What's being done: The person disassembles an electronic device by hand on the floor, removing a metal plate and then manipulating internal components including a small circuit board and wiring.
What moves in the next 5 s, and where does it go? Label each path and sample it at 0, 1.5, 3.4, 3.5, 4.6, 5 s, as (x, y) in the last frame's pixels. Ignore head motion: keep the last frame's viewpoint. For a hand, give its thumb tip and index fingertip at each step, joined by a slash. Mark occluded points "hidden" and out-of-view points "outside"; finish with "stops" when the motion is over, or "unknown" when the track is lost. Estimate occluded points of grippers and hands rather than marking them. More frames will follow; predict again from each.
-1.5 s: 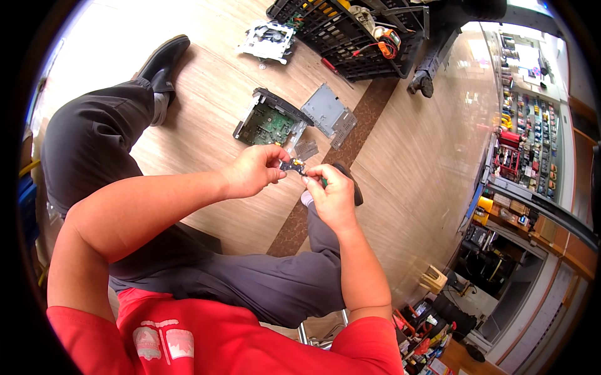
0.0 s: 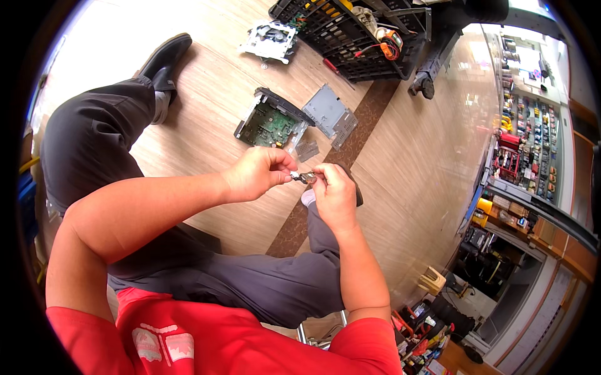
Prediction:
small black and metal circuit module: (303, 177) (301, 185) (299, 173) (299, 173) (295, 168) (295, 168)
left hand: (289, 180)/(292, 172) (287, 192)/(290, 185) (289, 169)/(291, 168) (289, 168)/(291, 168) (288, 173)/(289, 171) (286, 178)/(288, 171)
right hand: (317, 177)/(317, 170) (312, 177)/(315, 171) (304, 184)/(309, 179) (304, 184)/(309, 179) (307, 180)/(310, 176) (308, 179)/(311, 175)

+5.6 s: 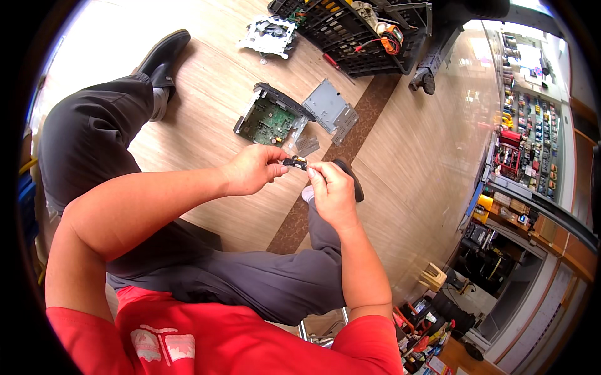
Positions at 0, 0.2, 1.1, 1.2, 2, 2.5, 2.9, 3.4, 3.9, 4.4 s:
left hand: (285, 171)/(289, 166) (285, 168)/(288, 167) (286, 164)/(280, 177) (286, 165)/(281, 177) (282, 165)/(280, 169) (287, 165)/(282, 170) (285, 167)/(289, 163) (285, 167)/(291, 158) (288, 171)/(285, 166) (290, 170)/(291, 164)

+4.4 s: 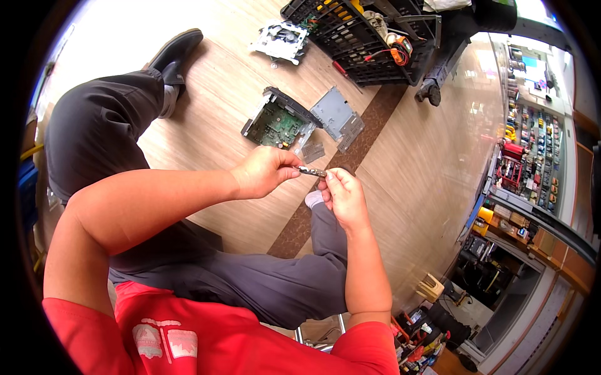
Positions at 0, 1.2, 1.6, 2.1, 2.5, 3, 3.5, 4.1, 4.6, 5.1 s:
small black and metal circuit module: (312, 172) (312, 177) (313, 177) (316, 179) (316, 179) (309, 174) (309, 158) (310, 136) (307, 134) (313, 133)
left hand: (298, 175)/(298, 169) (296, 179)/(293, 176) (297, 178)/(295, 174) (298, 179)/(296, 175) (299, 167)/(299, 179) (299, 164)/(298, 171) (304, 153)/(303, 149) (307, 134)/(300, 129) (300, 133)/(299, 120) (301, 134)/(307, 120)
right hand: (327, 173)/(322, 181) (328, 174)/(322, 182) (331, 174)/(326, 181) (333, 175)/(332, 178) (334, 176)/(332, 177) (322, 178)/(323, 176) (320, 165)/(318, 168) (321, 146)/(317, 150) (318, 144)/(315, 150) (325, 140)/(320, 147)

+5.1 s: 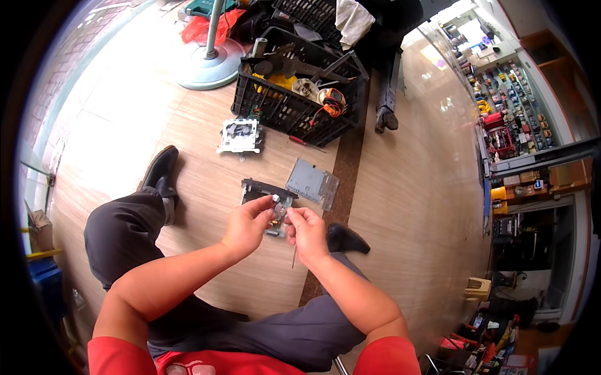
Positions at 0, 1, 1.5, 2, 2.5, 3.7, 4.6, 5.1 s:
small black and metal circuit module: (280, 206) (277, 208) (280, 210) (280, 207) (286, 188) hidden hidden hidden
green-handled screwdriver: (295, 253) (295, 254) (302, 250) hidden hidden (314, 215) (283, 206) (266, 203)
left hand: (270, 211)/(273, 198) (274, 208)/(268, 202) (271, 205)/(273, 202) (270, 203)/(270, 194) (264, 216)/(267, 197) (237, 214)/(236, 200) (240, 199)/(236, 189) (233, 207)/(229, 197)
right hand: (290, 209)/(289, 215) (288, 211)/(287, 217) (290, 212)/(289, 211) (290, 211)/(289, 212) (296, 184)/(294, 188) (314, 192)/(315, 187) (285, 207)/(284, 202) (267, 204)/(268, 200)

